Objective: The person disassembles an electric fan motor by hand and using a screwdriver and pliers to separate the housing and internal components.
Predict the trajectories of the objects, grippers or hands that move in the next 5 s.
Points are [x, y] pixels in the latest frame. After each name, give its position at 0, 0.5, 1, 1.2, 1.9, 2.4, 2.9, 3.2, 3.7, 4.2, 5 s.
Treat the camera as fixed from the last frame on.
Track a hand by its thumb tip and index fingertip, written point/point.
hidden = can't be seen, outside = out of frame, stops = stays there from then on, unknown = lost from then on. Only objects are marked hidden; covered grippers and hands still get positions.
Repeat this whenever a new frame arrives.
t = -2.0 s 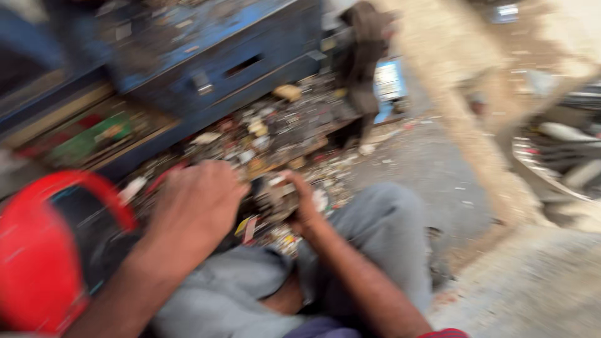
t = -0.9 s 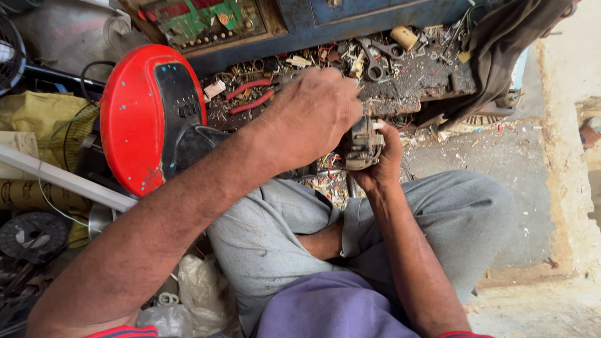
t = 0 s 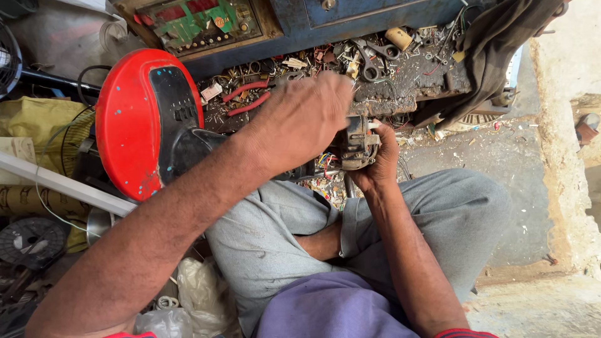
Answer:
left hand: [345, 117]/[328, 109] [345, 121]/[328, 117] [347, 116]/[332, 112] [343, 112]/[339, 111] [335, 120]/[321, 121] [346, 123]/[330, 107] [337, 120]/[329, 124] [333, 121]/[326, 124] [336, 121]/[335, 116] [370, 163]/[373, 154] [366, 159]/[374, 149]

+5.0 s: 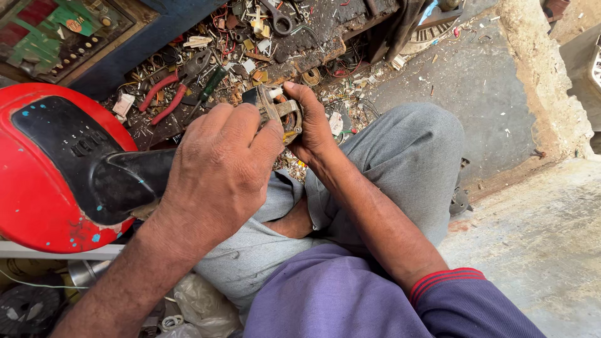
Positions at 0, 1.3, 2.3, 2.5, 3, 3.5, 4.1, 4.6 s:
fan motor on red and black stand: [275, 113] [282, 110] [282, 111] [279, 109] [279, 111] [281, 106] [279, 101] [281, 101]
left hand: [266, 147]/[270, 134] [279, 150]/[277, 147] [290, 145]/[286, 132] [297, 152]/[289, 137] [304, 152]/[296, 148] [292, 149]/[299, 146] [301, 154]/[306, 141] [304, 154]/[305, 144]
right hand: [293, 84]/[281, 92] [292, 84]/[280, 96] [291, 87]/[278, 94] [291, 85]/[277, 98] [293, 89]/[277, 98] [294, 86]/[275, 96] [295, 88]/[283, 100] [296, 88]/[284, 106]

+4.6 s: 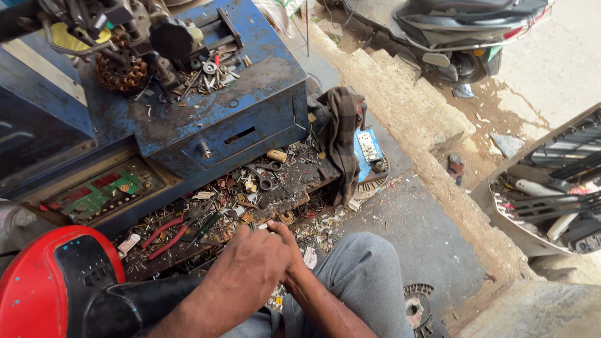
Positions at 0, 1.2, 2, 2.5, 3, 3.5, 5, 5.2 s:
left hand: [276, 265]/[276, 258] [261, 261]/[260, 247] [271, 272]/[266, 254] [281, 271]/[273, 259] [285, 269]/[284, 259] [285, 262]/[284, 252] [285, 264]/[279, 249] [284, 266]/[289, 261]
right hand: [272, 221]/[264, 235] [263, 219]/[254, 228] [266, 221]/[258, 232] [265, 222]/[257, 231] [265, 221]/[258, 233] [272, 219]/[263, 232] stops

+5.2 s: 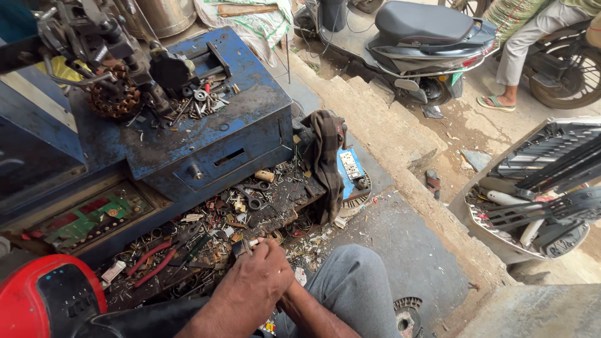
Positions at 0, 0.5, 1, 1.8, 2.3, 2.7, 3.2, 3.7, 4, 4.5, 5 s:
fan motor on red and black stand: [246, 249] [249, 246] [247, 250] [247, 245] [249, 245] [252, 240] [252, 237] [254, 235] [255, 237] [259, 235] [258, 265]
left hand: [273, 277]/[277, 272] [268, 278]/[267, 266] [269, 280]/[272, 267] [275, 278]/[279, 269] [268, 277]/[272, 271] [275, 281]/[275, 273] [277, 274]/[273, 263] [274, 270]/[275, 253] [279, 278]/[276, 268] [269, 281]/[265, 271] [180, 296]/[169, 286]
right hand: [263, 238]/[254, 249] [264, 237]/[255, 248] [261, 238]/[254, 254] [265, 236]/[257, 246] [265, 235]/[255, 248] [268, 233]/[260, 249] [263, 242]/[259, 238] [271, 240]/[262, 233] [258, 247]/[255, 238] [268, 237]/[262, 234] [264, 238]/[245, 245]

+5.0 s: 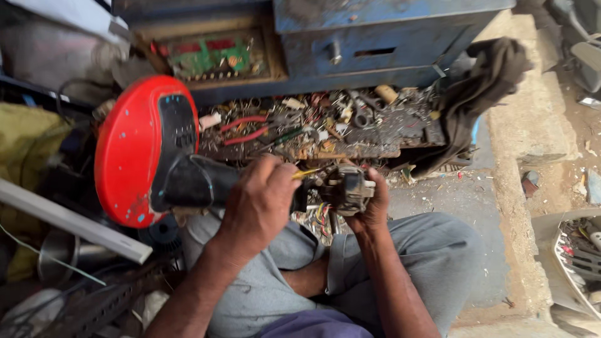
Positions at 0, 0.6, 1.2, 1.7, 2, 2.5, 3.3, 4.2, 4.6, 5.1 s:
fan motor on red and black stand: [349, 190] [344, 193] [343, 194] [344, 198] [341, 198] [343, 205] [337, 210] [332, 204] stops
yellow screwdriver: [300, 175] [301, 179] [318, 181] [339, 191] [337, 193] [335, 196] [312, 204] [307, 192] [326, 183] [315, 191]
left hand: [298, 182]/[295, 168] [301, 190]/[294, 178] [320, 204]/[311, 187] [343, 213]/[342, 201] [334, 226]/[333, 222] [324, 231]/[324, 228] [311, 212]/[308, 210] [304, 190]/[301, 192] [321, 203]/[310, 191] [320, 193]/[308, 181]
right hand: [373, 170]/[344, 163] [372, 172]/[340, 160] [366, 172]/[340, 159] [367, 179]/[345, 162] [365, 182]/[345, 163] [368, 188]/[351, 164] [360, 192]/[348, 165] [357, 189]/[344, 165] [359, 183]/[343, 162] [360, 185]/[343, 163]

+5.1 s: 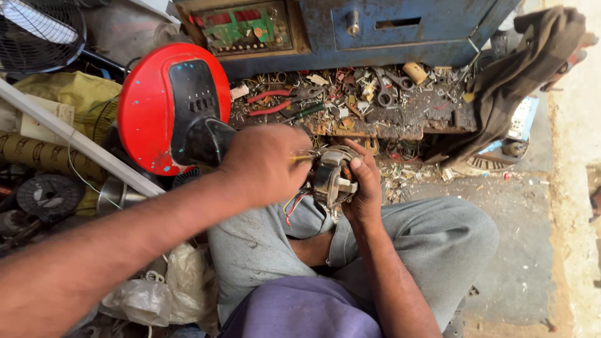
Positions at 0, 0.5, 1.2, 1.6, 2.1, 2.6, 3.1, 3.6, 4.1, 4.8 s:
fan motor on red and black stand: [333, 178] [335, 172] [338, 176] [338, 177] [339, 177] [344, 177] [346, 172] [343, 174] [340, 182] [344, 175]
yellow screwdriver: [299, 158] [312, 148] [311, 156] [315, 158] [319, 155] [322, 152] [325, 148] [315, 152] [309, 161] [318, 156]
left hand: [302, 159]/[294, 148] [308, 170]/[305, 155] [307, 153]/[301, 153] [306, 163]/[300, 160] [291, 172]/[291, 168] [305, 172]/[302, 169] [305, 163]/[302, 163] [305, 162]/[295, 165] [307, 157]/[294, 158] [304, 164]/[301, 165]
right hand: [356, 162]/[346, 141] [358, 157]/[349, 141] [363, 160]/[352, 143] [362, 162]/[351, 145] [363, 162]/[350, 148] [368, 162]/[355, 148] [369, 156]/[355, 142] [367, 160]/[355, 143] [361, 164]/[350, 145] [368, 159]/[354, 143]

